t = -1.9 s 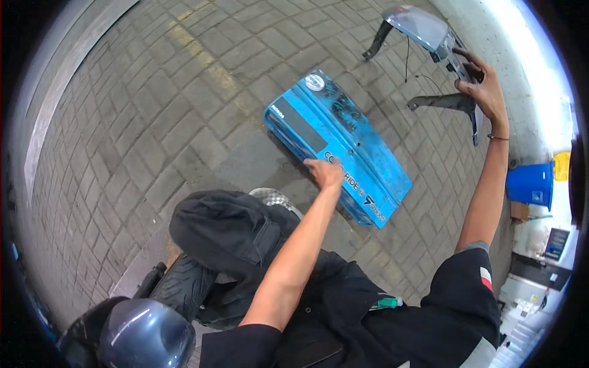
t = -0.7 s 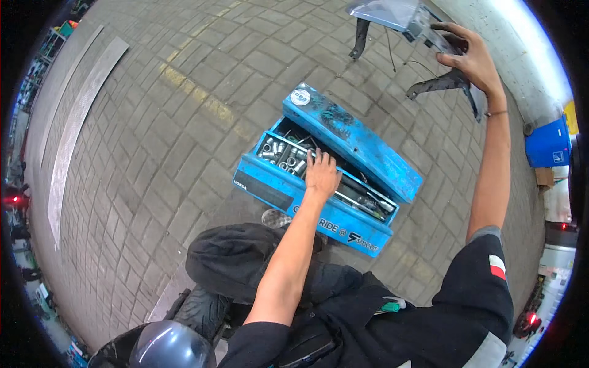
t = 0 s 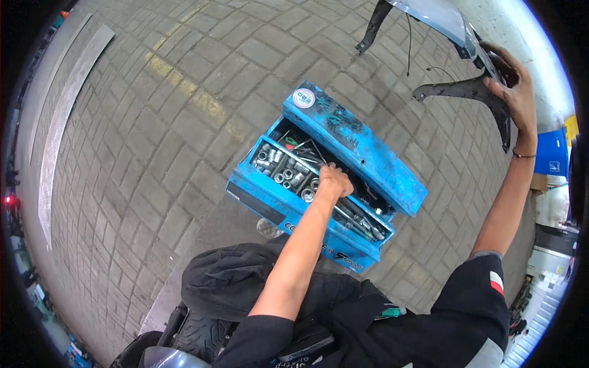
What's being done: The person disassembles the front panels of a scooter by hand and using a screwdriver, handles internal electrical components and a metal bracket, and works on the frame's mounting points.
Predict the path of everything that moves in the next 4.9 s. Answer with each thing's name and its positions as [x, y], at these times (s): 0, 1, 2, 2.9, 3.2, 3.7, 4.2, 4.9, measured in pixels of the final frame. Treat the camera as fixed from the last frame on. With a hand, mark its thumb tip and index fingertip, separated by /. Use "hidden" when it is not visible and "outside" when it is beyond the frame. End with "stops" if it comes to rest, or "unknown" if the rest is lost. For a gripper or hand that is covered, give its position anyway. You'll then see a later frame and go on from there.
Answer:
blue metal toolbox: [327, 179] [327, 179] [327, 179] [327, 179] [330, 180] [332, 182] [343, 177] [304, 273]
blue-grey scooter front cover: [456, 41] [454, 37] [458, 32] [480, 65] [479, 69] [479, 70] [476, 62] [374, 154]
T-handle socket wrench: [324, 161] [337, 165] [307, 124] [253, 199] [242, 215] [248, 208] [228, 200] [159, 171]
left hand: [344, 186]/[342, 178] [361, 198]/[358, 179] [326, 120]/[321, 124] [227, 136]/[208, 143] [242, 159]/[249, 176] [260, 154]/[258, 170] [308, 174]/[300, 166] [143, 150]/[175, 154]
right hand: [488, 79]/[485, 47] [491, 80]/[487, 45] [490, 70]/[484, 39] [483, 74]/[480, 43] [483, 79]/[478, 46] [482, 79]/[478, 44] [480, 76]/[477, 47] [354, 193]/[352, 157]

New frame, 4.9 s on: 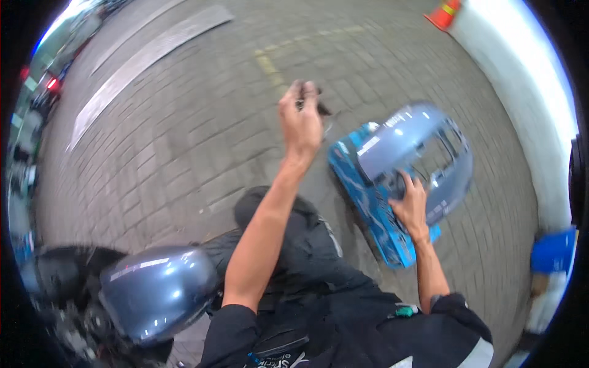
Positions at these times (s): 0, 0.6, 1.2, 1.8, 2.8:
blue-grey scooter front cover: [419, 161] [398, 201] stops
T-handle socket wrench: [308, 103] [107, 342] [76, 250] hidden hidden
left hand: [313, 85]/[321, 102] [80, 335]/[81, 319] unknown
right hand: [394, 199]/[401, 171] [351, 168]/[339, 138] [77, 193]/[74, 156] unknown

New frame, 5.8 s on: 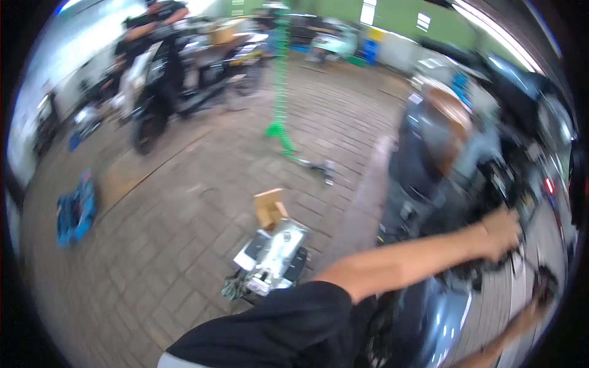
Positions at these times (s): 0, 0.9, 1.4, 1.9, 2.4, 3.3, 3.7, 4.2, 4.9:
T-handle socket wrench: hidden [529, 259] [533, 253] [533, 268] [531, 280] [529, 277] [530, 279] [533, 278] [531, 283]
left hand: [496, 252]/[502, 246] [482, 241]/[498, 229] [483, 239]/[496, 226] [481, 244]/[493, 233] [484, 239]/[494, 230] [492, 245]/[496, 239] stops

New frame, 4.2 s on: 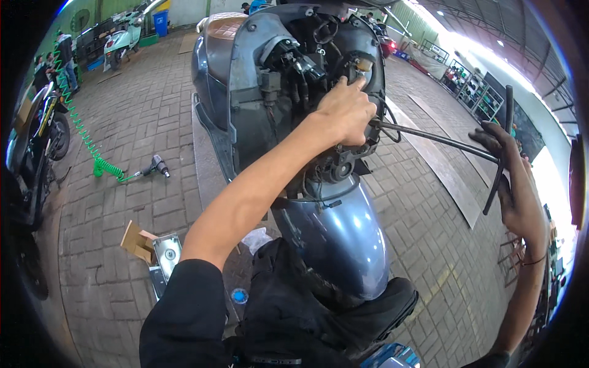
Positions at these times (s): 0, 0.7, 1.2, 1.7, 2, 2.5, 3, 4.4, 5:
T-handle socket wrench: [440, 140] [444, 144] [447, 130] [432, 228] [249, 277] [200, 267] [198, 263] [203, 283] [203, 283]
silver panel with black plate holder: [167, 262] [167, 262] [167, 262] [167, 262] [167, 262] [167, 262] [167, 262] [167, 262] [187, 272]
left hand: [352, 129]/[354, 118] [357, 126]/[358, 118] [358, 126]/[358, 112] [209, 206]/[204, 194] [188, 295]/[191, 295] [212, 258]/[213, 255] [203, 266]/[201, 264] [208, 299]/[204, 295] [171, 289]/[161, 284]
right hand: [501, 183]/[489, 125] [493, 154]/[497, 148] [494, 137]/[504, 162] [521, 237]/[506, 236] [299, 262]/[305, 269] [259, 306]/[252, 290] [314, 300]/[308, 284] [314, 306]/[307, 289] [346, 321]/[328, 310]

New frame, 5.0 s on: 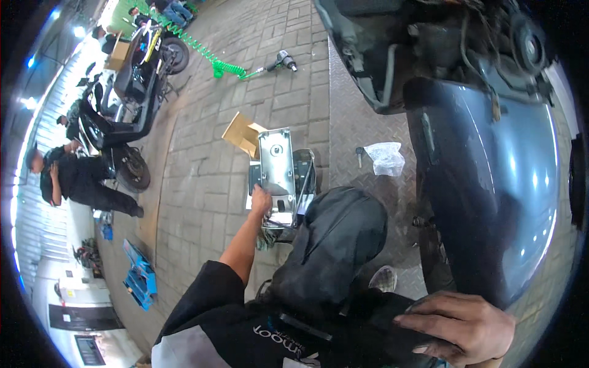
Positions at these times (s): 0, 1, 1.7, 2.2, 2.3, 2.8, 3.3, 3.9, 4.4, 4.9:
T-handle socket wrench: [289, 194] [289, 194] [289, 194] [299, 196] [295, 198] [273, 172] [287, 171] hidden hidden hidden
silver panel with black plate holder: [277, 177] [185, 120] [165, 161] [173, 165] [172, 167] [171, 164] [193, 147] [267, 162] [284, 162] [282, 166]
left hand: [267, 192]/[258, 185] [170, 144]/[169, 136] [150, 165]/[150, 161] [154, 168]/[152, 164] [150, 170]/[149, 165] [148, 167]/[147, 162] [178, 148]/[177, 138] [269, 140]/[273, 135] [276, 147]/[282, 141] [279, 155]/[285, 142]
right hand: [417, 349]/[411, 317] [412, 337]/[406, 312] [284, 197]/[282, 181] [295, 223]/[302, 211] [295, 221]/[300, 208] [290, 167]/[287, 164] [301, 160]/[300, 156] [334, 153]/[339, 143] [302, 197]/[302, 193] [303, 221]/[302, 209]

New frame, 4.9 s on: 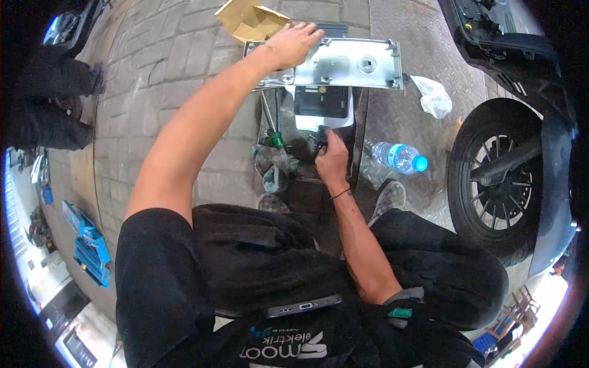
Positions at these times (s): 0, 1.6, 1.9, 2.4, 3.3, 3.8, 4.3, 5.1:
long green-handled screwdriver: [271, 121] [271, 121] [270, 119] [272, 147] [277, 174] [309, 169] [325, 124] [341, 103]
dirty grey-green rag: [273, 166] [273, 166] [273, 166] [279, 182] [306, 224] [309, 229] [270, 212] [268, 193]
small black fastener: hidden hidden hidden [306, 146] [307, 110] [344, 69] [400, 50] [470, 65]
left hand: [305, 49]/[318, 33] [278, 166]/[276, 158] [280, 135]/[266, 131] [278, 143]/[279, 151] [285, 176]/[295, 188] [312, 194]/[314, 217] [294, 168]/[280, 178] [296, 142]/[287, 140]
right hand: [324, 147]/[325, 129] [309, 156]/[308, 145] [310, 154]/[314, 146] [311, 154]/[314, 147] [308, 115]/[303, 106] [350, 73]/[344, 66] [400, 58]/[398, 45] [477, 76]/[474, 60]

